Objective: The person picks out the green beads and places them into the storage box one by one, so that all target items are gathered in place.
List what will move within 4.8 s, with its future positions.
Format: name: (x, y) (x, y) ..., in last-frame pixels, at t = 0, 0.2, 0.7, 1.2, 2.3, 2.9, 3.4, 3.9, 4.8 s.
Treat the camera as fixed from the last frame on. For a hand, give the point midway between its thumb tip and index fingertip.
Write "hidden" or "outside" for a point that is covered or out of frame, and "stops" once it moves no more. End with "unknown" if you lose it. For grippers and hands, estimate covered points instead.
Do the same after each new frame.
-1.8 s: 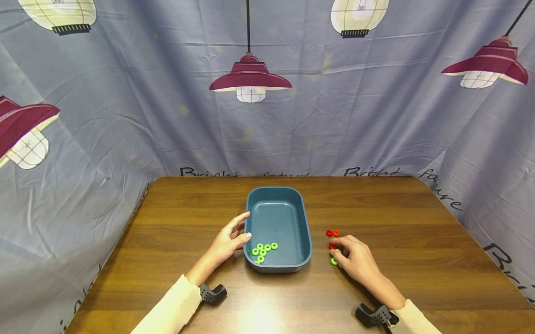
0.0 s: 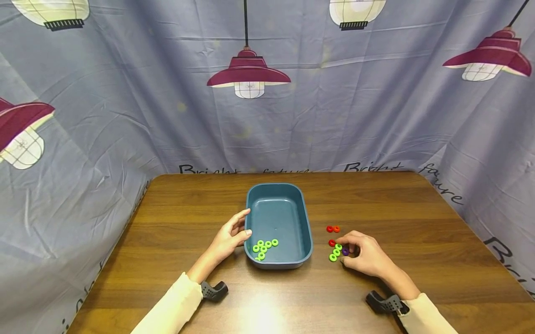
green ring bead: (339, 247) (339, 247) (339, 247) (338, 246) (323, 223) (286, 226) (272, 246) stops
right hand: (346, 251) (347, 250) (350, 250) (345, 249) (330, 224) (289, 228) (280, 250) (279, 248) (333, 229)

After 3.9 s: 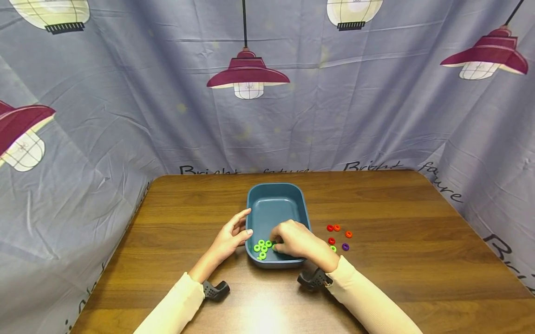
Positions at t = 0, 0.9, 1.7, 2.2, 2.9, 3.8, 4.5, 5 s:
green ring bead: (333, 249) (333, 249) (332, 250) (331, 250) (333, 238) (292, 220) (279, 238) (279, 238)
right hand: (280, 247) (332, 228) (338, 250) (337, 252) (338, 241) (296, 223) (290, 242) (292, 242)

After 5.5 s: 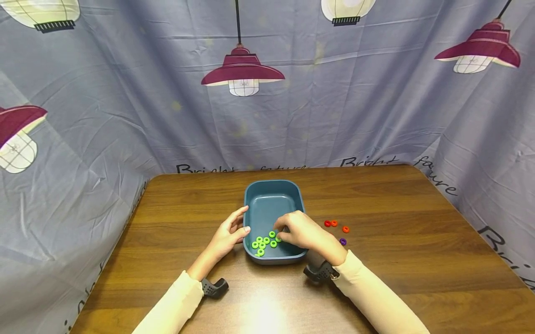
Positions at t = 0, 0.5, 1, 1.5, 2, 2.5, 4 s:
green ring bead: (329, 253) (329, 253) (329, 253) (328, 251) (328, 247) (308, 222) (278, 228)
right hand: (284, 234) (317, 220) (331, 238) (331, 252) (331, 249) (311, 224) (281, 231)

